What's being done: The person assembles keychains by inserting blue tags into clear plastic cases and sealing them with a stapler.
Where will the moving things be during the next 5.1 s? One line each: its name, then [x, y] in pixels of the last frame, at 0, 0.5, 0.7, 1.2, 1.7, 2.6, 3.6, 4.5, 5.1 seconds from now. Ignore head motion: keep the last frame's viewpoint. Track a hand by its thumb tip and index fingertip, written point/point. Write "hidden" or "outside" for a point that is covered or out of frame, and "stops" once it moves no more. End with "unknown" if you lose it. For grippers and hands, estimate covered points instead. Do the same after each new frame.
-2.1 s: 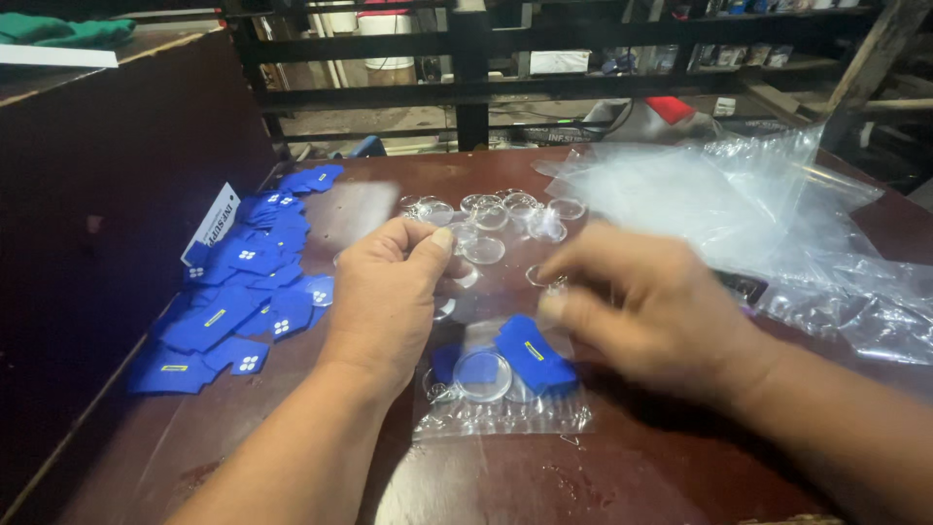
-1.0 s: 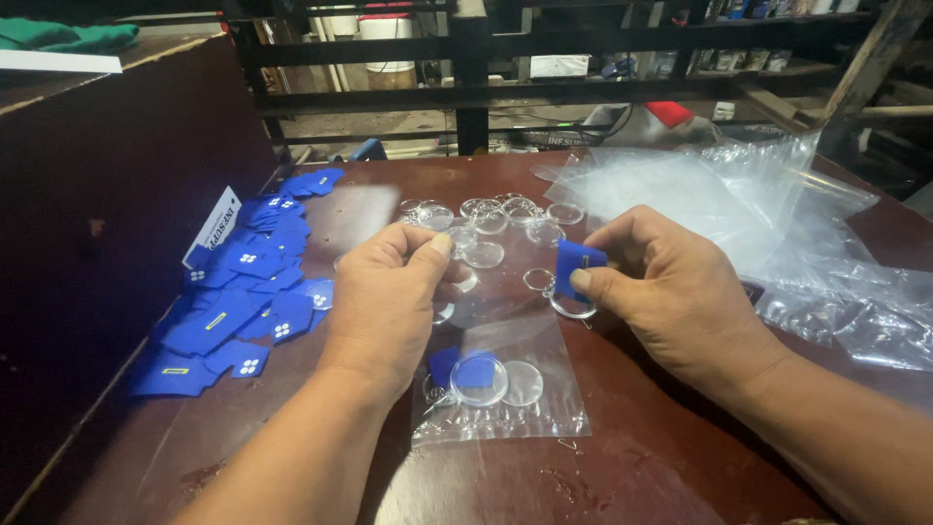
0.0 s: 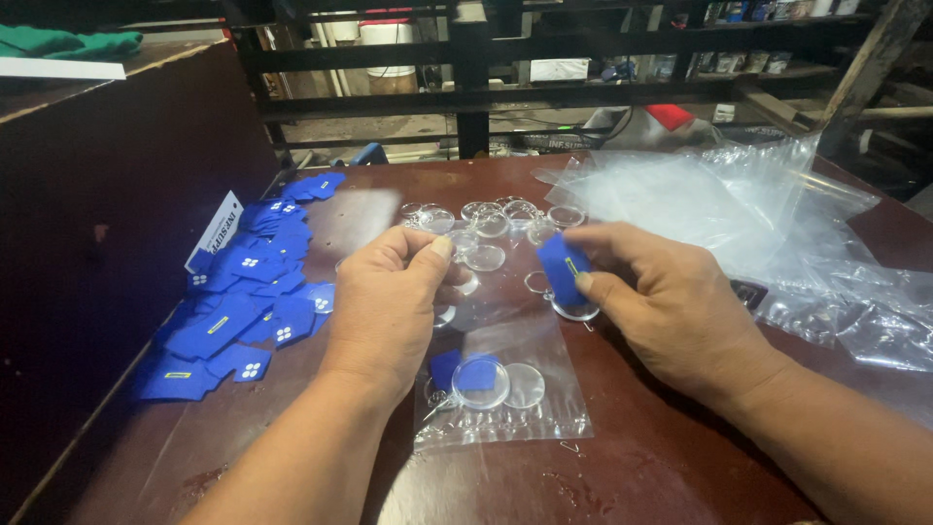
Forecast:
clear plastic bag with keychain parts: [499, 351] [498, 351] [499, 351] [497, 351] [496, 349] [496, 350] [496, 346] [509, 319] [511, 313]
large blue tag with yellow label: [566, 270] [558, 286] [560, 299] [550, 303] [566, 210] [547, 191] [527, 209] [515, 187] [504, 219]
left hand: [445, 244]/[455, 261] [445, 244]/[455, 263] [446, 244]/[457, 263] [446, 244]/[457, 261] [448, 246]/[456, 263] [453, 245]/[459, 260] [453, 241]/[459, 259] [442, 236]/[453, 242] [448, 242]/[453, 250]
right hand: [582, 281]/[559, 239] [578, 280]/[561, 272] [581, 285]/[567, 248] [565, 297]/[554, 287] [577, 230]/[557, 234] [531, 218]/[519, 215] [525, 207]/[510, 215] [535, 211]/[523, 166] [535, 197]/[504, 175]

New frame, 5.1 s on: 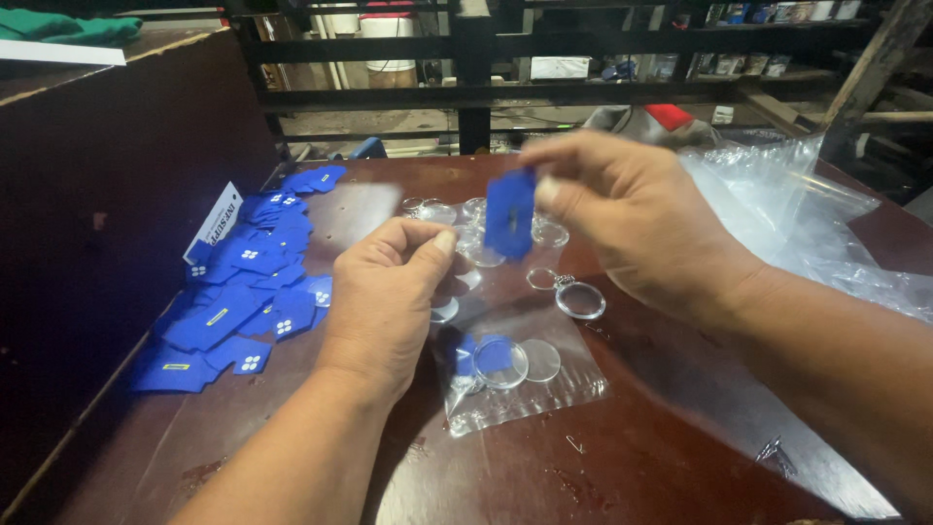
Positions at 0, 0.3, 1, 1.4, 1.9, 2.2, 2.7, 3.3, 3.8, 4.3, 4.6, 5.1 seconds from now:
clear plastic bag with keychain parts: [515, 309] [514, 300] [512, 298] [526, 249] [531, 252] [532, 240] [517, 229] [530, 248] [516, 244] [511, 263] stops
large blue tag with yellow label: [510, 214] [526, 241] [511, 221] [532, 166] [519, 257] [525, 251] [507, 231] [513, 259] [495, 265] [492, 289] [493, 287] [496, 281]
left hand: [452, 236]/[458, 245] [477, 249]/[474, 248] [496, 267]/[478, 254] [489, 284]/[492, 280] [497, 297]/[490, 290] [507, 301]/[504, 285] [493, 279]/[483, 270] [505, 267]/[496, 264] [491, 244]/[488, 259] [481, 255]/[471, 266] [482, 259]/[475, 268] [473, 260]/[481, 268]
right hand: [542, 193]/[510, 170] [549, 182]/[539, 138] [531, 193]/[538, 223] [569, 149]/[576, 152] [572, 139]/[584, 135] [584, 99]/[582, 100] [565, 255]/[554, 247] [572, 260]/[559, 255] [562, 266]/[554, 260] [548, 278]/[542, 294] [535, 282]/[538, 288] [546, 276]/[541, 280]

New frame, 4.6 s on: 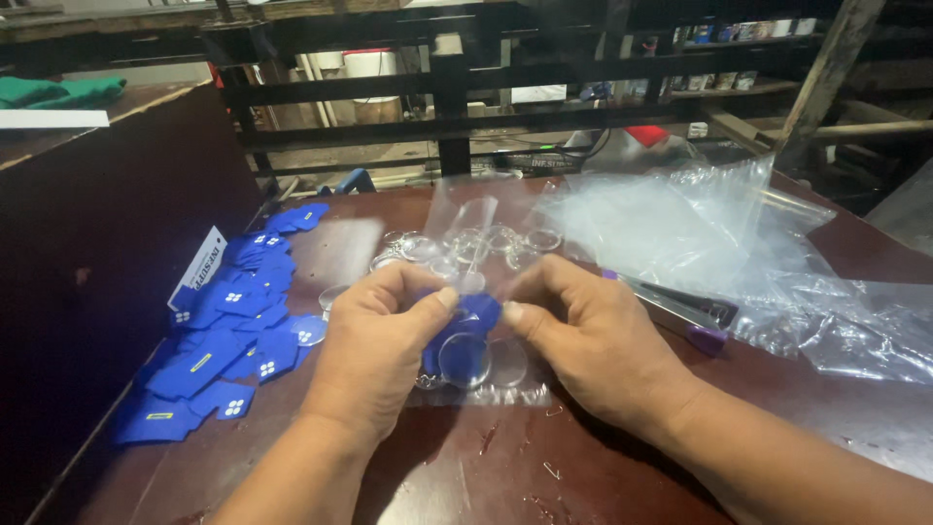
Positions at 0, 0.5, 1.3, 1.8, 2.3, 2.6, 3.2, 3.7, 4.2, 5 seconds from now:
left hand: [455, 291]/[448, 300] [447, 292]/[455, 300] [451, 297]/[449, 300] [444, 296]/[449, 294] [442, 298]/[450, 301] [444, 300]/[453, 293] [447, 301]/[452, 302] [413, 285]/[408, 241] [214, 339]/[215, 317] [211, 351]/[202, 341]
right hand: [505, 311]/[509, 316] [517, 305]/[512, 309] [524, 295]/[517, 279] [522, 300]/[525, 313] [520, 300]/[520, 322] [524, 292]/[522, 296] [520, 292]/[513, 280] [531, 289]/[521, 292] [517, 298]/[513, 300] [521, 297]/[511, 302]

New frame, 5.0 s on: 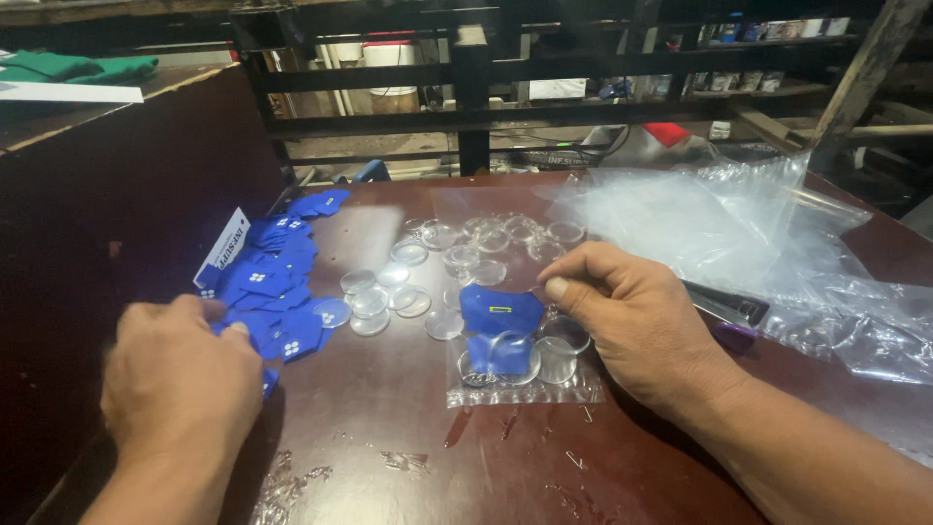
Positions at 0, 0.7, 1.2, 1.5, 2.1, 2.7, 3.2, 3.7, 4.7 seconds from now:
small blue tag with white logo: [297, 337] [289, 332] [274, 329] stops
left hand: [235, 329]/[226, 319] [300, 332]/[286, 328] [283, 314]/[270, 317] [269, 310]/[251, 308] [281, 310]/[266, 316] [284, 312]/[273, 316] stops

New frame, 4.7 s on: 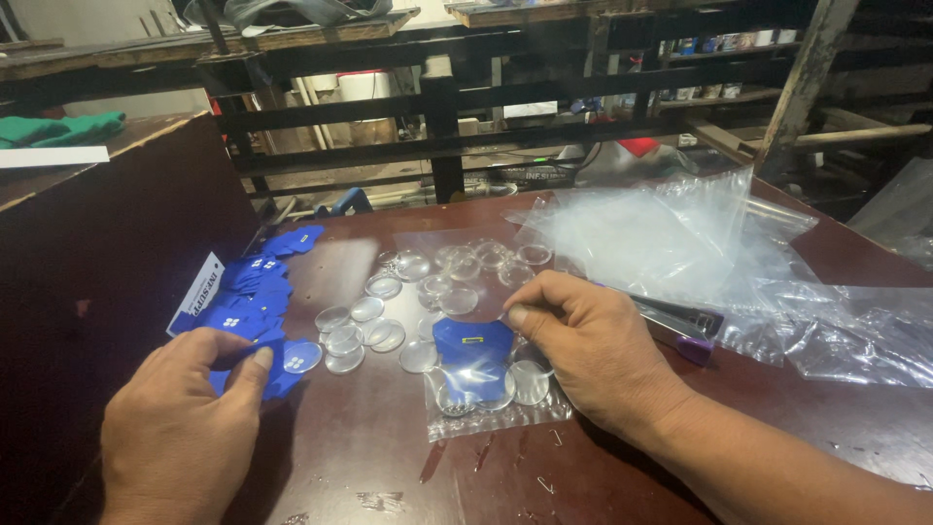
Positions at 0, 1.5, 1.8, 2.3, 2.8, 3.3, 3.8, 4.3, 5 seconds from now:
clear plastic bag with keychain parts: [487, 331] [485, 377] [494, 399] [493, 394] [475, 376] [482, 394] [488, 410] [488, 424] [484, 428]
large blue tag with yellow label: [472, 343] [473, 362] [472, 381] [469, 388] [453, 386] [461, 399] [463, 409] [468, 430] [464, 430]
small blue tag with white logo: [246, 373] [443, 333] [472, 346] [488, 348] [503, 328] [501, 338] [494, 334] [505, 321] [500, 322]
left hand: [258, 359]/[249, 359] [431, 314]/[441, 332] [463, 347]/[471, 335] [466, 347]/[468, 343] [430, 335]/[396, 265] [447, 338]/[457, 317] [439, 334]/[447, 340] [438, 326]/[441, 339] [435, 324]/[438, 338]
right hand: [510, 313]/[501, 326] [518, 308]/[522, 245] [483, 346]/[472, 323] [495, 333]/[486, 330] [513, 326]/[512, 330] [504, 331]/[501, 340] [502, 330]/[494, 330] [511, 316]/[505, 324] [506, 320]/[502, 324]

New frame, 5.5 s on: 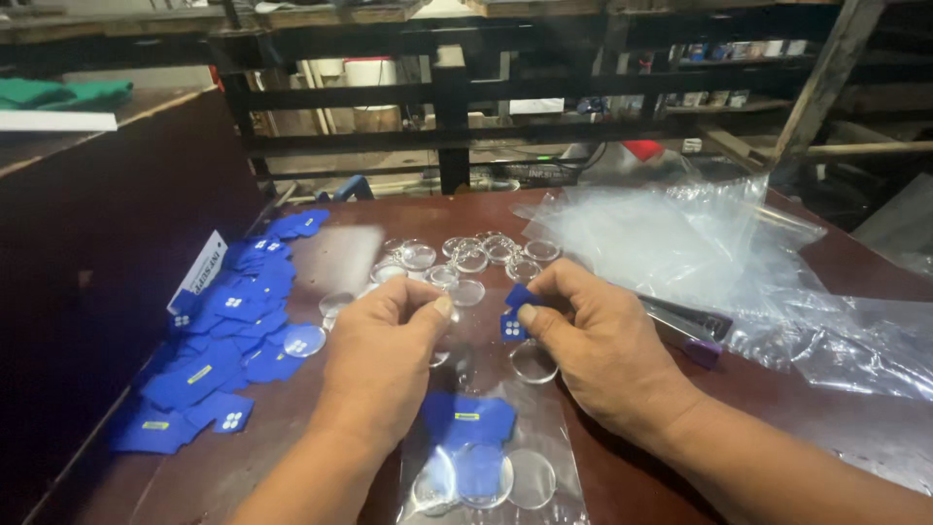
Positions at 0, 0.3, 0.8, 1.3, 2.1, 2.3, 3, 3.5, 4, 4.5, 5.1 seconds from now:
clear plastic bag with keychain parts: [487, 414] [486, 419] [488, 417] [485, 423] [481, 415] [482, 412] [482, 405] [500, 392] [475, 358] [469, 370] [497, 361]
large blue tag with yellow label: [468, 420] [470, 425] [469, 427] [469, 432] [462, 426] [461, 422] [463, 410] [479, 399] [450, 370] [449, 369] [472, 366]
small blue tag with white logo: [515, 315] [515, 316] [525, 301] [517, 313] [493, 284] [490, 276] [483, 276] [479, 243] [500, 239] [477, 290] [495, 266]
left hand: [445, 305]/[450, 318] [444, 306]/[450, 323] [443, 308]/[449, 318] [450, 314]/[455, 322] [441, 297]/[447, 311] [435, 289]/[440, 306] [431, 290]/[436, 294] [434, 294]/[442, 302] [429, 280]/[436, 269] [414, 276]/[411, 279] [429, 290]/[429, 291]
right hand: [519, 312]/[520, 317] [518, 313]/[519, 316] [531, 296]/[522, 306] [521, 311]/[516, 314] [496, 282]/[493, 282] [496, 281]/[496, 274] [490, 283]/[488, 281] [490, 249]/[489, 244] [511, 247]/[515, 241] [486, 298]/[486, 292] [498, 272]/[502, 268]

